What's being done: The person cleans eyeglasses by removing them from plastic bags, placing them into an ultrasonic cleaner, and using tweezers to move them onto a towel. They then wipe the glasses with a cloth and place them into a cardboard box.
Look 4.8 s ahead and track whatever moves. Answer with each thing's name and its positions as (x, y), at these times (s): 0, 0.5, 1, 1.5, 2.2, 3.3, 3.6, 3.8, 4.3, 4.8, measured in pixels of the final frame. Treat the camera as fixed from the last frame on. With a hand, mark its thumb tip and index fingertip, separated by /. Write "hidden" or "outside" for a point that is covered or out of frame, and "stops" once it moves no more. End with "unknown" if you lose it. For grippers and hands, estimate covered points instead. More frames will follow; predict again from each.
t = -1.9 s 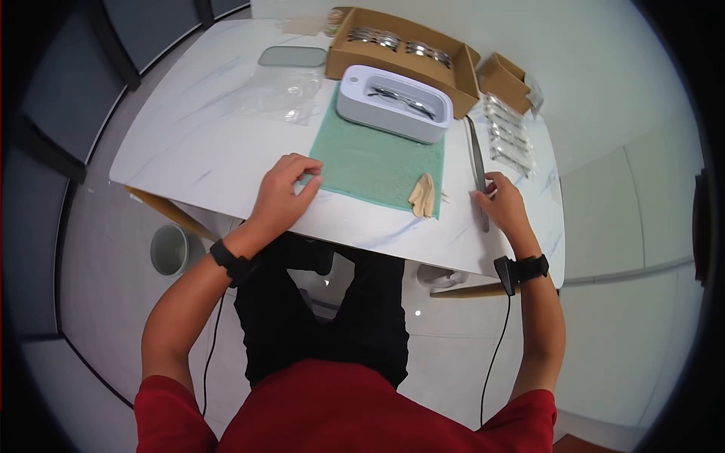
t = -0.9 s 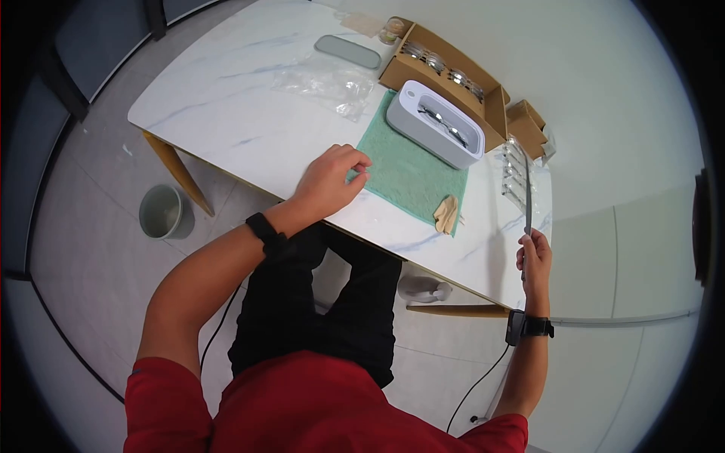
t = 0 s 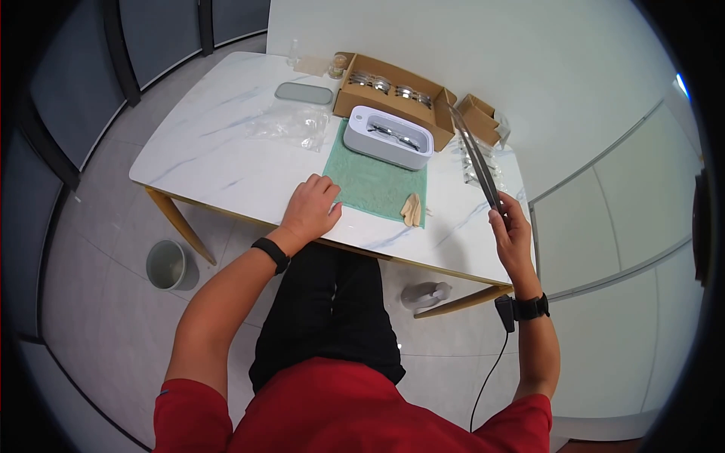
long metal tweezers: (479, 164) (459, 168) (475, 146) (479, 160) (470, 162) (454, 106) (447, 97) (446, 100) (447, 101) (463, 93)
thin-framed eyeglasses with dark tips: (412, 97) (412, 97) (412, 97) (412, 97) (412, 97) (412, 97) (412, 97) (413, 98) (414, 95) (418, 76)
right hand: (491, 213)/(495, 193) (494, 206)/(494, 187) (509, 178)/(507, 160) (508, 186)/(507, 171) (499, 188)/(496, 175) (464, 117)/(470, 116) (454, 107)/(459, 105) (458, 107)/(458, 106) (464, 110)/(461, 104) (487, 108)/(484, 98)

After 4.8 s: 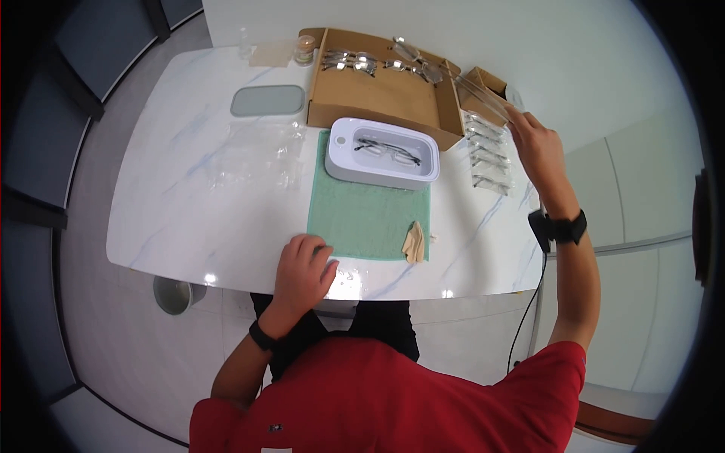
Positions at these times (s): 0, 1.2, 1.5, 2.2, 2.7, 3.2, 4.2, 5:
long metal tweezers: (481, 99) (508, 168) (514, 172) (456, 183) (466, 187) (448, 246) (436, 252) (461, 232)
eyeglasses with black temples: (387, 151) (387, 151) (387, 151) (388, 151) (396, 143) (378, 195) (371, 210) (400, 191)
thin-framed eyeglasses with dark tips: (416, 61) (389, 166) stops
right hand: (513, 125)/(510, 109) (532, 202)/(533, 180) (522, 210)/(526, 189) (488, 208)/(480, 188) (510, 231)/(507, 209) (488, 278)/(485, 258) (468, 276)/(464, 258) (505, 270)/(503, 251)

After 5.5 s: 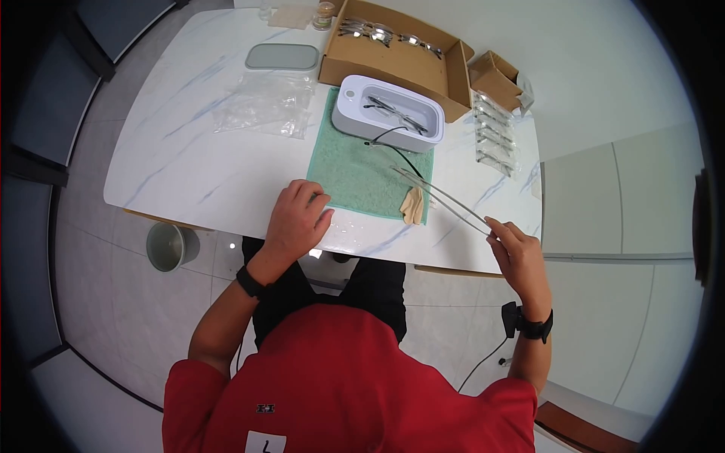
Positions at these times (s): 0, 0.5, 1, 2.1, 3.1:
long metal tweezers: (450, 203) (437, 197) (438, 195) (424, 191) (421, 187)
eyeglasses with black temples: (392, 160) (388, 160) (384, 152) (379, 154) (369, 153)
right hand: (491, 238)/(490, 220) (479, 233)/(478, 215) (477, 231)/(476, 212) (464, 229)/(463, 210) (457, 224)/(456, 206)

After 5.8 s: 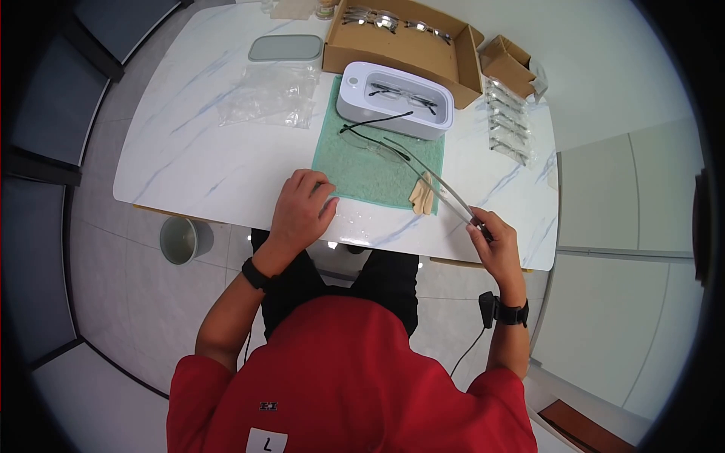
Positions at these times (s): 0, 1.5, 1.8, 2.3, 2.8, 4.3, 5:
long metal tweezers: (435, 181) (420, 170) stops
right hand: (470, 229)/(471, 209) (449, 215)/(450, 202) stops

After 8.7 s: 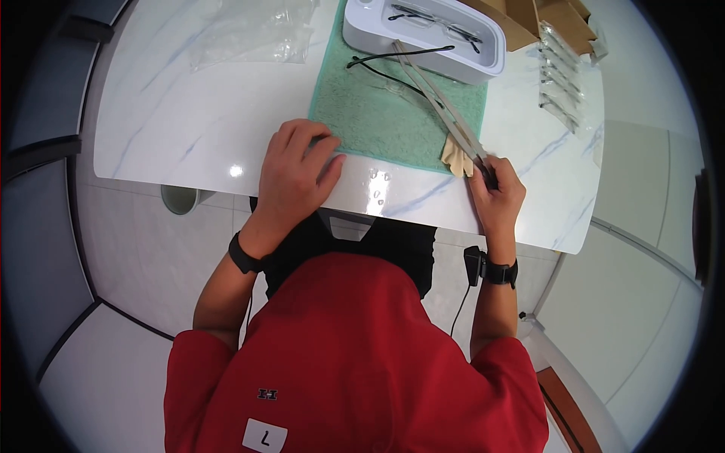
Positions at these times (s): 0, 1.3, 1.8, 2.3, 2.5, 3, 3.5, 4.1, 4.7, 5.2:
long metal tweezers: (445, 110) (454, 123) (463, 131) (468, 129) (469, 129) (484, 148) (482, 140) (455, 115) (467, 119) (496, 136)
right hand: (474, 168)/(485, 162) (479, 170)/(487, 167) (482, 176)/(489, 172) (483, 175)/(490, 168) (484, 174)/(490, 167) (476, 167)/(487, 155) (477, 167)/(487, 157) (477, 173)/(488, 163) (480, 179)/(489, 164) (502, 193)/(502, 184)

